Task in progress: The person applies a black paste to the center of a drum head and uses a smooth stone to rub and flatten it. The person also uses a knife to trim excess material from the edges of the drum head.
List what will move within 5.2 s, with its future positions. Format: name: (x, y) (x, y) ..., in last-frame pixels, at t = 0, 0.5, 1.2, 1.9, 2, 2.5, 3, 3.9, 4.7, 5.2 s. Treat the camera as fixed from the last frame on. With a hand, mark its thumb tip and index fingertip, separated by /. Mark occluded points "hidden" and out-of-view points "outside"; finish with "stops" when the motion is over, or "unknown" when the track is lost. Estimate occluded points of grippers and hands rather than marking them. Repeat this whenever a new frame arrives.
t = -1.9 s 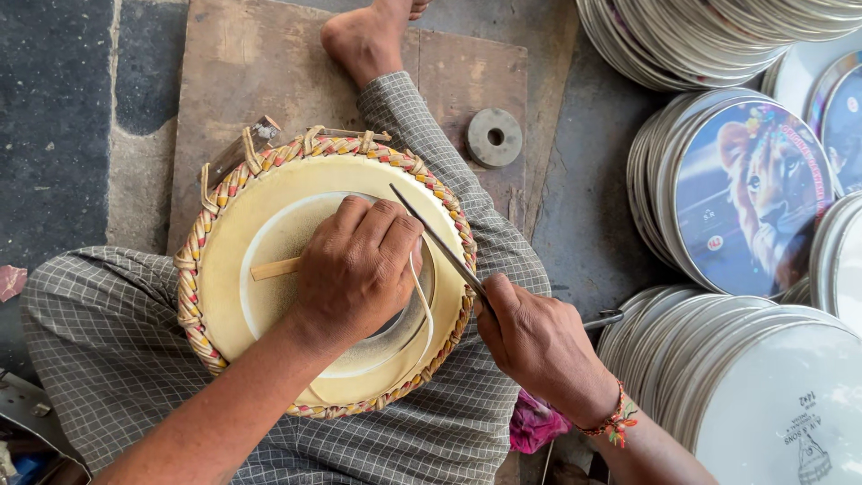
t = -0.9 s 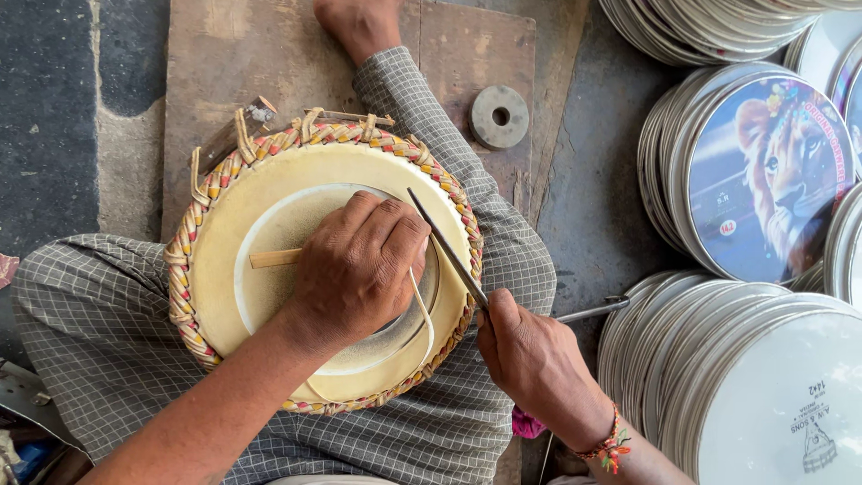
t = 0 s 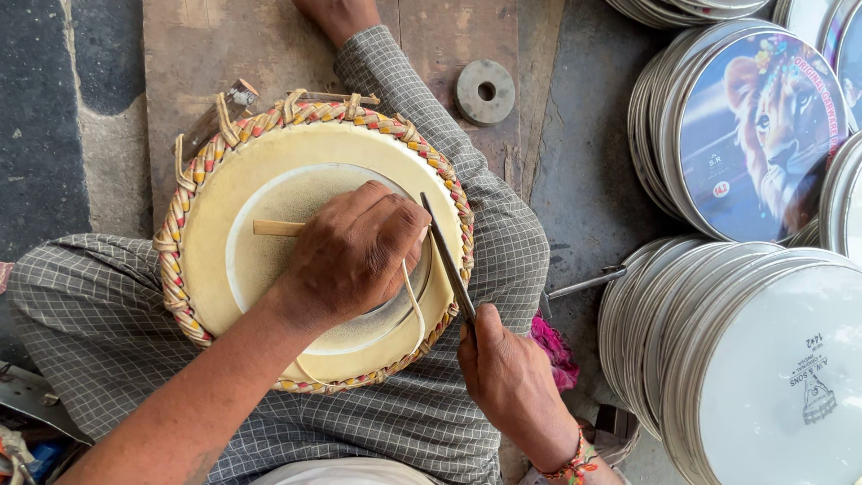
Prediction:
tabla drum with braided rim: (315, 248) (310, 244) (315, 243) (330, 242) (330, 243) (323, 246) (318, 240) (311, 232) (306, 207) (325, 223)
long dark metal knife: (453, 276) (451, 292) (443, 321) (503, 231) (497, 236) (455, 230) (454, 242) (455, 293) (470, 265) (501, 216)
flat bamboo stick: (292, 229) (292, 223) (304, 212) (283, 202) (287, 210) (282, 216) (286, 210) (295, 198) (286, 160) (275, 193)
thin strip of drum skin: (420, 334) (415, 338) (418, 348) (469, 305) (463, 313) (450, 325) (447, 330) (444, 339) (443, 313) (492, 297)
left hand: (416, 235)/(415, 221) (416, 229)/(416, 217) (423, 233)/(420, 219) (425, 200)/(417, 189) (413, 205)/(415, 195) (413, 204)/(410, 193) (410, 211)/(407, 203) (412, 220)/(420, 201) (424, 170)/(413, 151) (404, 178)/(400, 172)
right hand: (462, 333)/(480, 331) (452, 349)/(471, 349) (435, 381)/(455, 361) (462, 279)/(477, 266) (467, 283)/(484, 274) (471, 287)/(496, 287) (469, 303)/(489, 303) (452, 340)/(471, 337) (419, 311)/(445, 294) (463, 260)/(475, 252)

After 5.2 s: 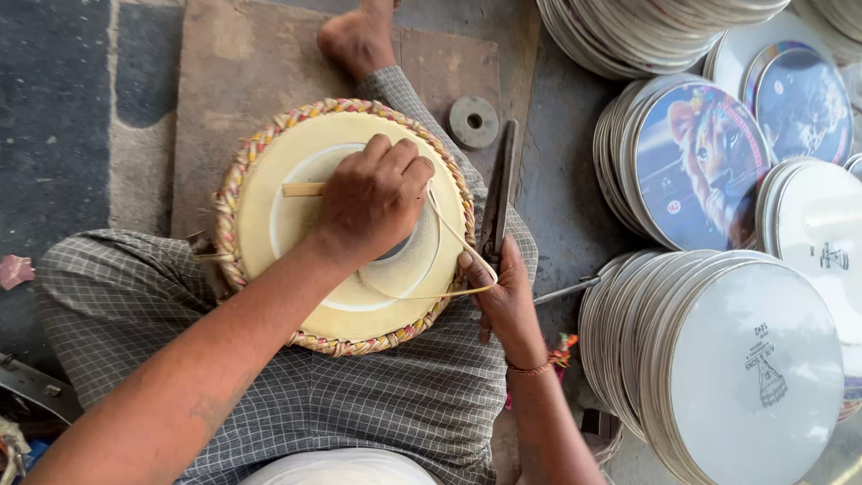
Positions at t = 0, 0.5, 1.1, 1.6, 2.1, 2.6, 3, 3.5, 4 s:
tabla drum with braided rim: (346, 226) (351, 225) (347, 222) (344, 217) (344, 214) (341, 205) (355, 218) stops
long dark metal knife: (496, 222) (461, 216) (459, 235) (456, 253) (454, 275) (485, 230) (500, 220) (474, 215) (461, 217)
flat bamboo stick: (315, 190) (324, 195) (323, 191) (328, 184) (335, 176) (328, 153) (331, 172) (331, 180) (330, 183)
thin strip of drum skin: (492, 282) (492, 282) (488, 287) (485, 288) (483, 293) (488, 275) (523, 281) (509, 259) (503, 256)
left hand: (420, 183)/(418, 177) (424, 188)/(419, 182) (420, 191)/(420, 183) (422, 198)/(425, 183) (432, 192)/(427, 179) (436, 155)/(429, 140) (436, 180)/(429, 170) (426, 184)/(425, 176) (423, 193)/(425, 181)
right hand: (464, 258)/(474, 255) (473, 254)/(496, 254) (473, 283)/(493, 279) (464, 307)/(480, 296) (452, 328)/(467, 315) (433, 268)/(456, 266) (458, 258)/(477, 244) (490, 267)/(505, 256) (482, 269)/(495, 260)

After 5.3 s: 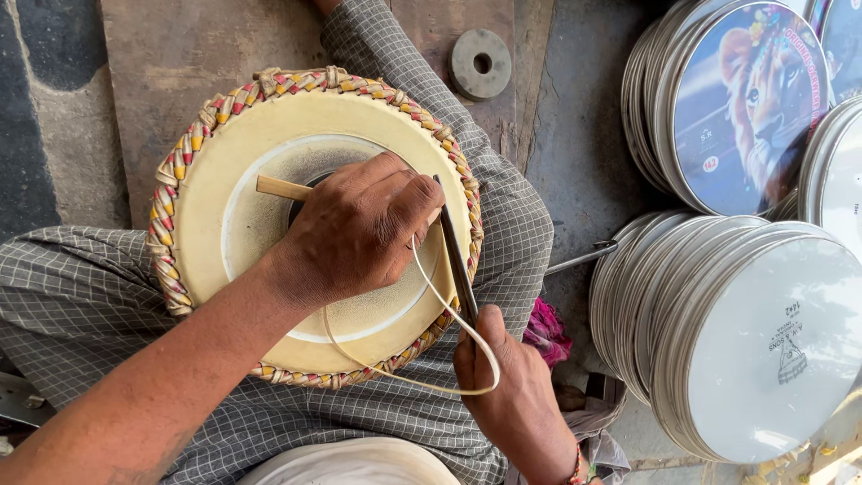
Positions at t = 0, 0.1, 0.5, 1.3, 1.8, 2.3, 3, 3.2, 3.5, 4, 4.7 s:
tabla drum with braided rim: (315, 228) (315, 228) (313, 224) (292, 202) (340, 238) (371, 243) (367, 244) (371, 242) (383, 250) (378, 247) (357, 221)
long dark metal knife: (459, 273) (459, 277) (455, 301) (491, 263) (506, 254) (534, 262) (536, 270) (537, 269) (554, 274) (544, 274) (524, 240)
flat bamboo stick: (296, 191) (296, 191) (301, 187) (289, 131) outside outside (232, 149) (222, 104) (250, 149) (262, 134) (268, 248)
thin strip of drum skin: (488, 388) (490, 387) (486, 394) (501, 301) outside (32, 26) stops
left hand: (414, 226)/(430, 197) (417, 225)/(430, 199) (426, 223)/(431, 204) (409, 173)/(450, 124) outside outside (325, 157)/(282, 138) (330, 97)/(282, 108) (304, 137)/(271, 122) (339, 107)/(302, 123) (344, 231)/(336, 218)
right hand: (461, 344)/(476, 335) (458, 347)/(472, 340) (448, 358)/(464, 348) (461, 306)/(460, 307) (449, 286)/(475, 275) (476, 293)/(498, 281) (478, 297)/(504, 290) (479, 302)/(503, 299) (490, 312)/(515, 304) (485, 307)/(508, 298) (464, 278)/(489, 261)

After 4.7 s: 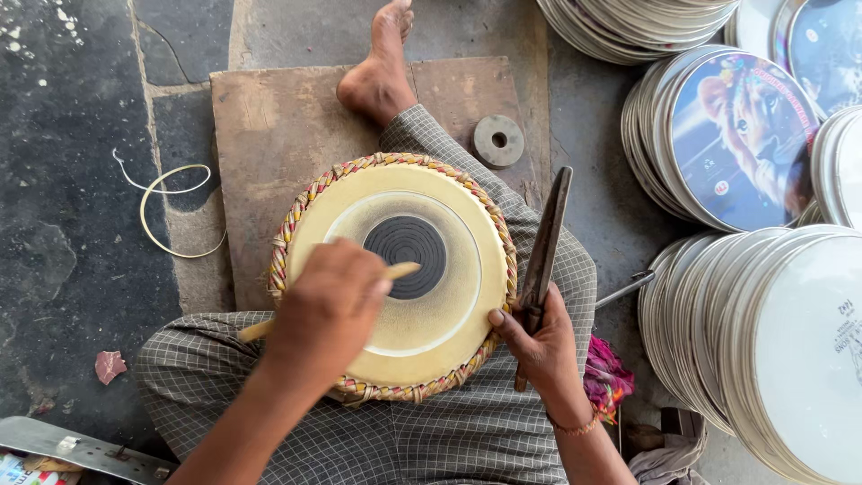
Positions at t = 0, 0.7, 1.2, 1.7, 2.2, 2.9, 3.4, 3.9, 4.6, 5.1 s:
tabla drum with braided rim: (395, 276) (381, 281) (384, 279) (385, 277) (379, 272) (378, 262) (374, 256) (390, 270) (401, 279) (394, 262)
long dark metal knife: (539, 272) (516, 278) (496, 278) (493, 282) (493, 291) (493, 313) (480, 338) (552, 327) (579, 326) (526, 351)
flat bamboo stick: (330, 300) (344, 277) (348, 282) (351, 276) (350, 266) (355, 247) (358, 229) (266, 252) (286, 250) (261, 160)
left hand: (385, 280)/(378, 270) (437, 245)/(433, 229) (435, 250)/(439, 225) (443, 254)/(442, 231) (444, 255)/(442, 235) (447, 251)/(448, 237) (445, 260)/(449, 248) (315, 223)/(317, 194) (293, 250)/(285, 226) (293, 122)/(286, 108)
right hand: (493, 313)/(513, 296) (519, 319)/(541, 317) (514, 323)/(528, 316) (512, 332)/(531, 331) (507, 346)/(522, 341) (497, 364)/(513, 361) (476, 389)/(494, 379) (527, 353)/(529, 350) (514, 368)/(537, 364) (481, 383)/(502, 381)

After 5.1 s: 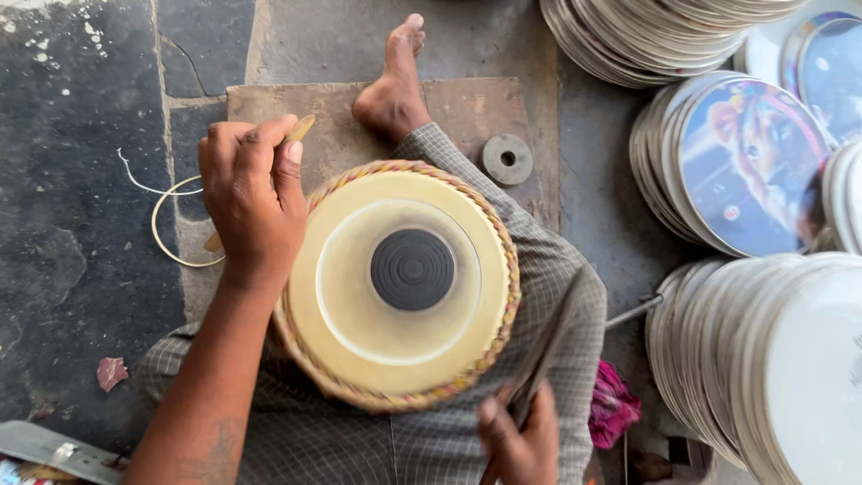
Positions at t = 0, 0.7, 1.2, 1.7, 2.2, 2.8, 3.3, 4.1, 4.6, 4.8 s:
tabla drum with braided rim: (396, 283) (406, 285) (397, 273) (410, 272) (404, 270) (401, 272) (399, 270) (389, 255) stops
long dark metal knife: (532, 370) (546, 296) (526, 322) (531, 324) (513, 257) (506, 266) (506, 277) (501, 289) (498, 309) (493, 339)
flat bamboo stick: (263, 179) (258, 260) (366, 262) (364, 271) (362, 275) (359, 272) (360, 261) (362, 238) (369, 219) (374, 215)
left hand: (296, 141)/(288, 127) (291, 189)/(283, 170) (419, 239)/(415, 225) (446, 229)/(448, 210) (448, 237)/(449, 211) (451, 239)/(449, 218) (456, 241)/(452, 225) (455, 238)/(456, 224) (462, 244)/(466, 232) (463, 253)/(464, 243)
right hand: (485, 403)/(507, 401) (503, 316)/(519, 312) (480, 340)/(495, 340) (497, 355)/(506, 353) (529, 298)/(547, 290) (529, 307)/(544, 300) (524, 324)/(542, 322) (508, 340)/(527, 338) (491, 360)/(511, 354) (482, 375)/(502, 371)

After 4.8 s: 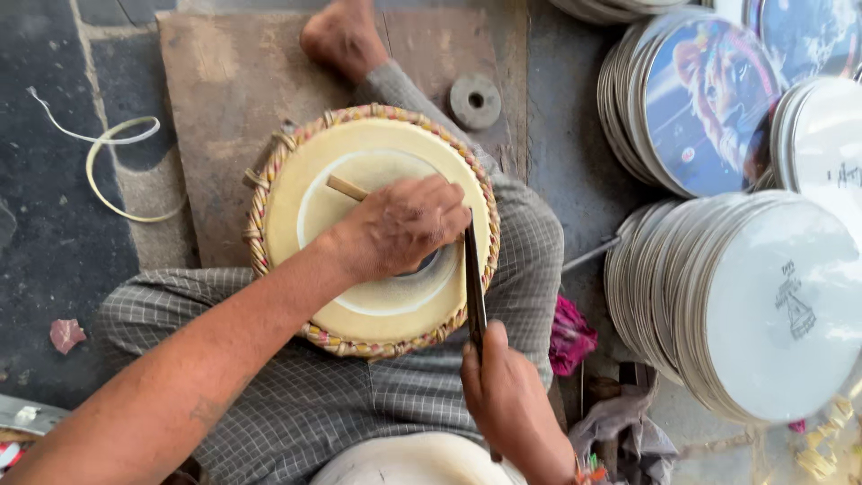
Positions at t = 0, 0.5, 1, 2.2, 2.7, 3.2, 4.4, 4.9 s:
tabla drum with braided rim: (374, 230) (379, 239) (379, 239) (377, 247) (384, 237) (387, 248) (379, 241) (377, 240)
long dark metal knife: (478, 317) (551, 304) (547, 306) (537, 230) (542, 221) (550, 224) (495, 240) (486, 242)
flat bamboo stick: (357, 193) (383, 228) (381, 235) (389, 153) (329, 132) (276, 166) (332, 238) (332, 236)
left hand: (450, 232)/(451, 222) (457, 266)/(458, 212) (431, 228)/(424, 220) (439, 175)/(405, 176) (377, 142)/(355, 139) (316, 148)/(283, 160) (422, 210)/(429, 178) (427, 210)/(428, 186)
right hand: (467, 352)/(486, 348) (535, 325)/(528, 324) (532, 325)/(527, 329) (502, 262)/(514, 261) (503, 254)/(518, 254) (507, 248)/(523, 251) (508, 277)/(528, 278) (501, 280)/(519, 280)

